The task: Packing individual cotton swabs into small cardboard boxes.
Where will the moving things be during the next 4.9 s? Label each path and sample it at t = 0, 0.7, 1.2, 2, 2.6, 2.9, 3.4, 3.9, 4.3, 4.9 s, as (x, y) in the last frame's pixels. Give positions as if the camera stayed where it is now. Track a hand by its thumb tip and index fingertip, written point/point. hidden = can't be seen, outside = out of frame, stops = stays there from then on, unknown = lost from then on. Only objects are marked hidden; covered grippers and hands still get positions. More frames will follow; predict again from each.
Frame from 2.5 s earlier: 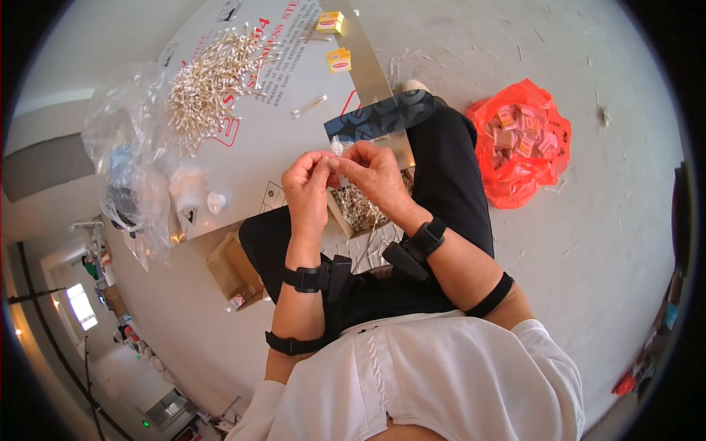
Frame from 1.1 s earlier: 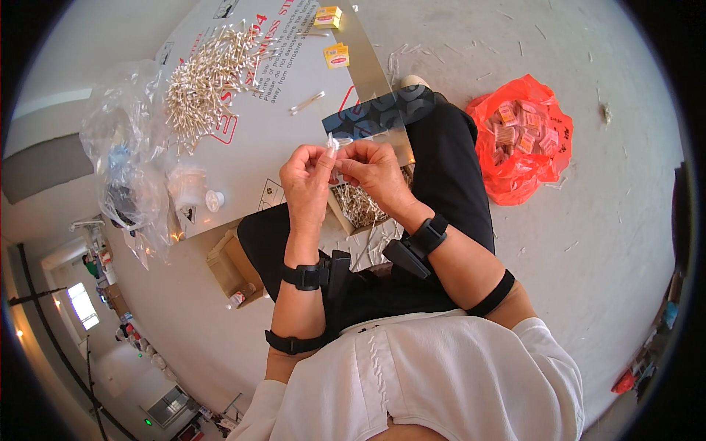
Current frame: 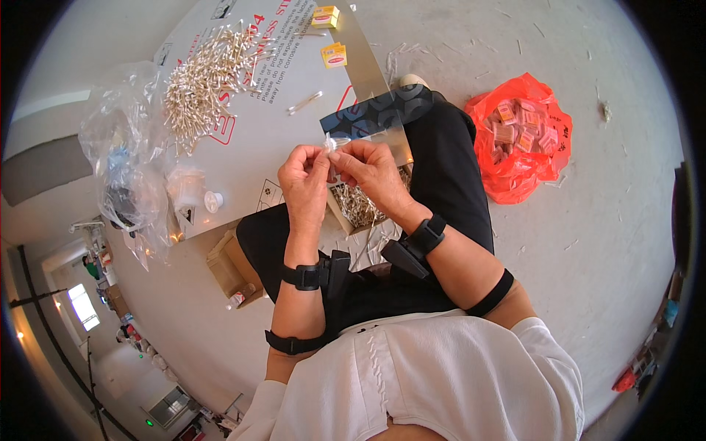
clear packet of cotton swabs with yellow label: (331, 149) (332, 148) (330, 154) (323, 151) (315, 182) (302, 191) (298, 199) (289, 207) (289, 203) (290, 200)
left hand: (326, 148)/(328, 155) (330, 150)/(327, 156) (318, 157)/(312, 159) (298, 165)/(283, 154) (297, 168)/(296, 158) (284, 170)/(290, 160) (276, 173)/(284, 168) (271, 182)/(277, 179) (282, 191)/(277, 175) (288, 192)/(280, 177)
right hand: (332, 155)/(333, 165) (332, 160)/(338, 166) (338, 154)/(344, 165) (337, 165)/(348, 141) (320, 207)/(330, 183) (316, 220)/(318, 193) (312, 229)/(309, 204) (306, 231)/(301, 213) (304, 226)/(300, 213) (307, 220)/(306, 211)

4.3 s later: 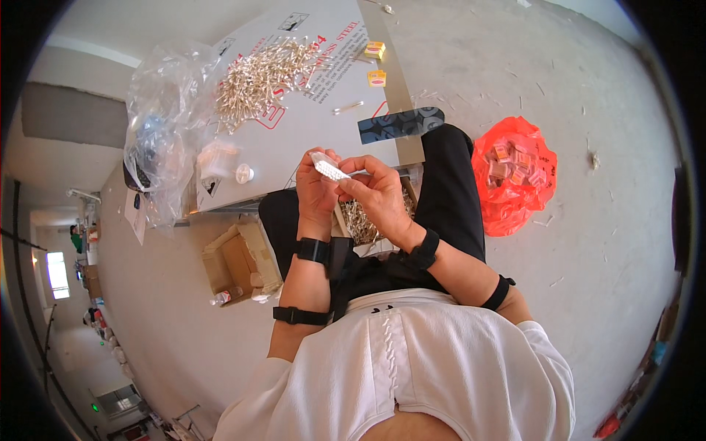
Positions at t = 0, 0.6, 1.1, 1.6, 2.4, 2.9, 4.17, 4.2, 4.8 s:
clear packet of cotton swabs with yellow label: (329, 168) (330, 166) (323, 163) (329, 162) (322, 169) (322, 169) (325, 172) (326, 172) (312, 180)
right hand: (342, 180)/(340, 170) (344, 176)/(344, 172) (332, 182)/(332, 166) (320, 174)/(321, 149) (306, 178)/(304, 152) (311, 179)/(305, 151) (313, 182)/(309, 162) (313, 182)/(310, 163) (304, 193)/(290, 180)

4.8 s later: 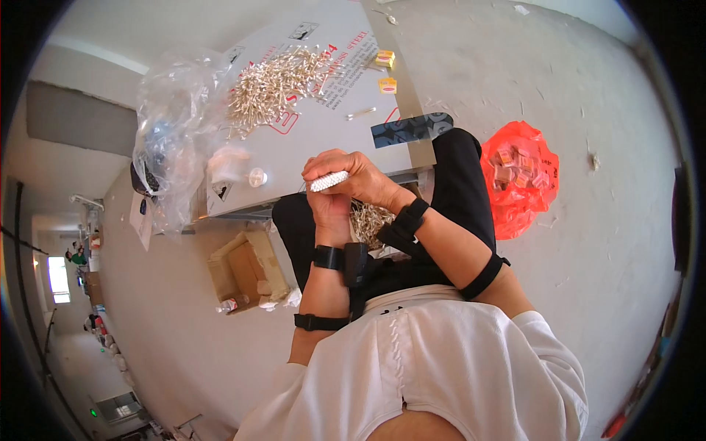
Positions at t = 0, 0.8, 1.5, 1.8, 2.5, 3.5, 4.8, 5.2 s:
clear packet of cotton swabs with yellow label: (329, 181) (311, 184) (299, 168) (300, 165) (305, 162) (330, 148) (345, 149) (345, 149)
left hand: (341, 172)/(332, 153) (313, 174)/(321, 162) (300, 170)/(298, 163) (302, 165)/(299, 161) (306, 163)/(303, 158) (304, 157)/(299, 158) (330, 154)/(322, 148) (325, 152)/(319, 150)
right hand: (322, 193)/(308, 180) (307, 200)/(288, 186) (306, 178)/(303, 161) (310, 175)/(306, 160) (329, 172)/(310, 158) (353, 148)/(353, 141) (361, 147)/(360, 141) (361, 148)/(361, 142)

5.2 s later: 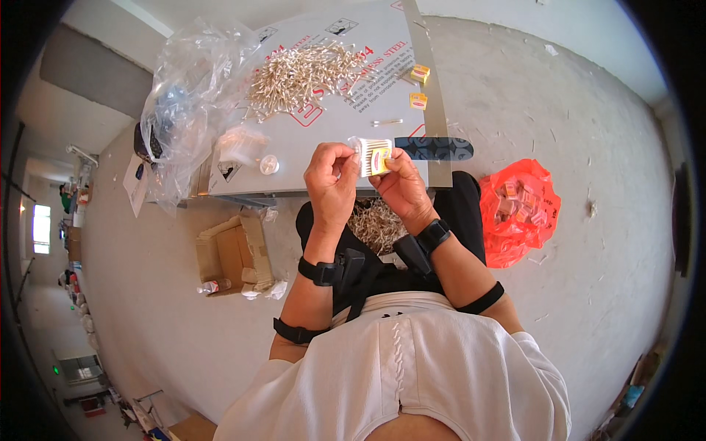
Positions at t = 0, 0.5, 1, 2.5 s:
clear packet of cotton swabs with yellow label: (374, 157) (351, 153) (343, 171) (351, 192)
left hand: (356, 156)/(351, 153) (332, 159)/(331, 141) (323, 164)/(333, 155) (330, 178)/(336, 159)
right hand: (387, 158)/(389, 152) (363, 165)/(378, 147) (347, 182)/(360, 166) (333, 191)/(339, 157)

